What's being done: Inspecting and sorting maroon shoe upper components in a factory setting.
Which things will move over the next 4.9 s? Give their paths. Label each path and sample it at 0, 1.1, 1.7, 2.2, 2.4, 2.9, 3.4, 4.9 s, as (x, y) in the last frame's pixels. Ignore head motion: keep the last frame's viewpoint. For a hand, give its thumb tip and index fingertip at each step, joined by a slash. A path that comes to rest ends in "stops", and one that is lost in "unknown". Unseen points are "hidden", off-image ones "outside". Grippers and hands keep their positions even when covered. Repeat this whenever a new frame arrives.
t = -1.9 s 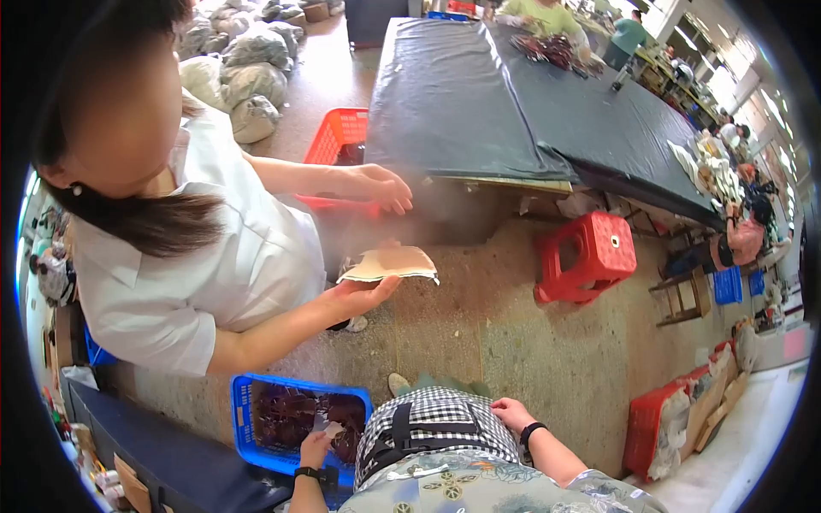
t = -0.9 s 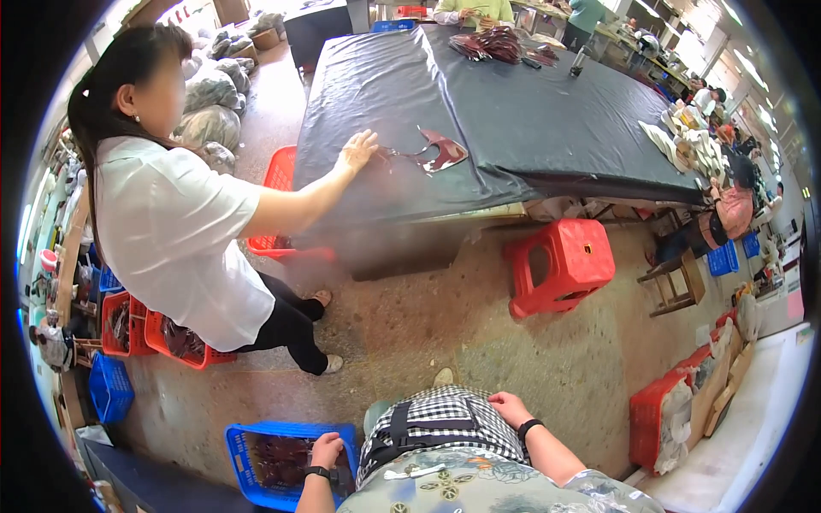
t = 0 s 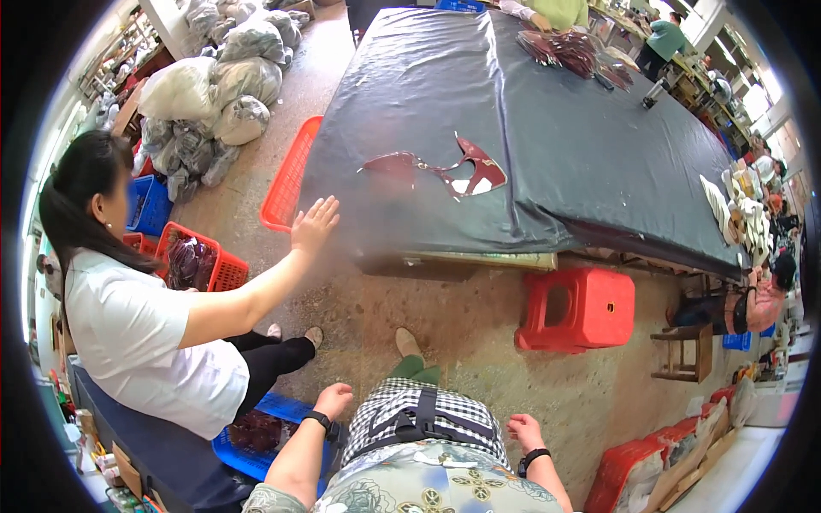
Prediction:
maroon shoe upper: (439, 172) (439, 172) (440, 172) (443, 179) (444, 180) (449, 179) (438, 189) (438, 189)
left hand: (350, 396)/(348, 389) (377, 403)/(374, 402) (431, 444)/(428, 439) (438, 446)/(436, 441) (436, 443)/(435, 440) (433, 436)/(429, 434) (433, 430)/(429, 429) (421, 430)/(415, 425)
right hand: (508, 424)/(510, 417) (505, 193)/(502, 187) (397, 189)/(400, 151) (398, 187)/(396, 165) (399, 188)/(394, 168) (400, 190)/(398, 159) (429, 171)/(424, 155) (521, 219)/(516, 218)

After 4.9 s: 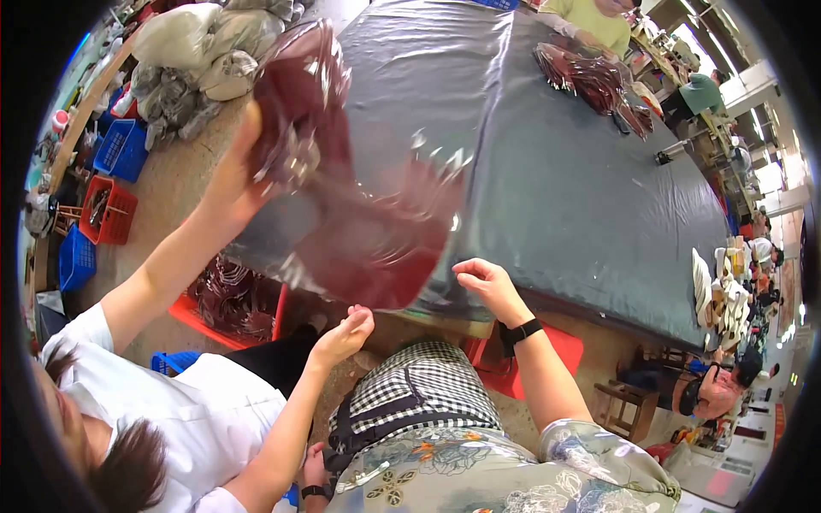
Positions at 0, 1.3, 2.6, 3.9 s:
left hand: (326, 445)/(323, 438) (394, 433)/(385, 428) (397, 411)/(390, 407) (402, 404)/(394, 399)
right hand: (460, 278)/(456, 272) (548, 257)/(548, 260) (552, 255)/(554, 257) unknown

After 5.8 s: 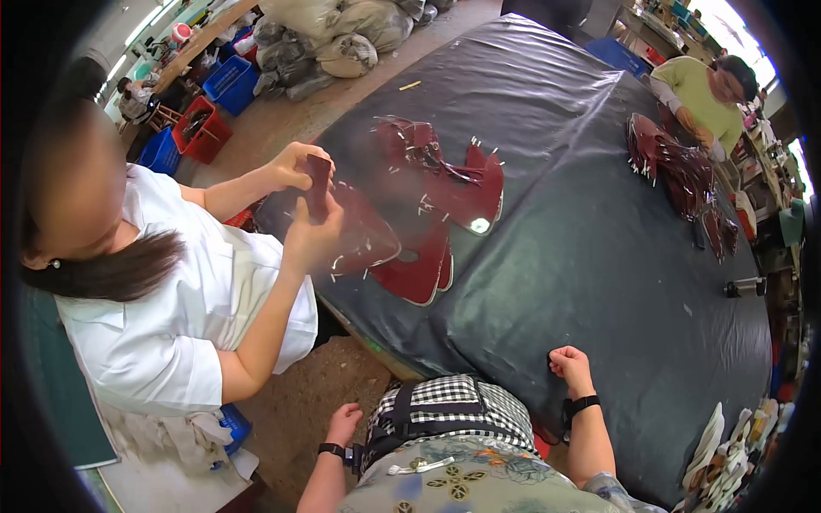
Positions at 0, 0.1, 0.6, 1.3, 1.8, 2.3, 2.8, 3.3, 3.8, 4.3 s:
left hand: (360, 411)/(359, 405) (362, 412)/(360, 407) (363, 403)/(360, 395) (395, 354)/(404, 340) (354, 380)/(356, 375) (359, 396)/(358, 391) (354, 399)/(354, 394) (355, 414)/(355, 409) (350, 414)/(350, 408) (348, 407)/(347, 402)
right hand: (551, 354)/(551, 357) (552, 355)/(552, 357) (552, 354)/(552, 358) (549, 357)/(548, 358) (540, 348)/(539, 348) (545, 343)/(544, 344) (596, 281)/(593, 279) (545, 304)/(543, 302) (517, 333)/(514, 328) (510, 346)/(508, 341)

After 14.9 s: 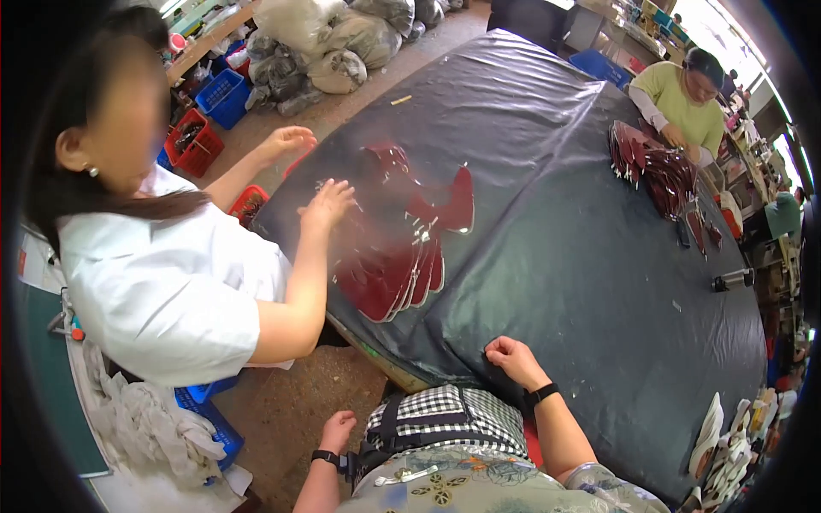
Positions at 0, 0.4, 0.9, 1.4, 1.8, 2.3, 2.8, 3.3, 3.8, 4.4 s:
left hand: (354, 420)/(352, 414) (350, 427)/(349, 422) (345, 441)/(342, 436) (345, 453)/(345, 449) (335, 481)/(337, 479) (303, 466)/(304, 461) (304, 436)/(305, 431) (315, 423)/(317, 417) (314, 438)/(313, 431) (302, 433)/(302, 426)
right hand: (489, 354)/(489, 353) (519, 291)/(516, 288) (464, 286)/(464, 288) (386, 390)/(383, 387) (330, 437)/(330, 429) (315, 436)/(318, 429) (391, 384)/(395, 379) (422, 356)/(423, 354) (429, 316)/(428, 315) (434, 303)/(432, 301)

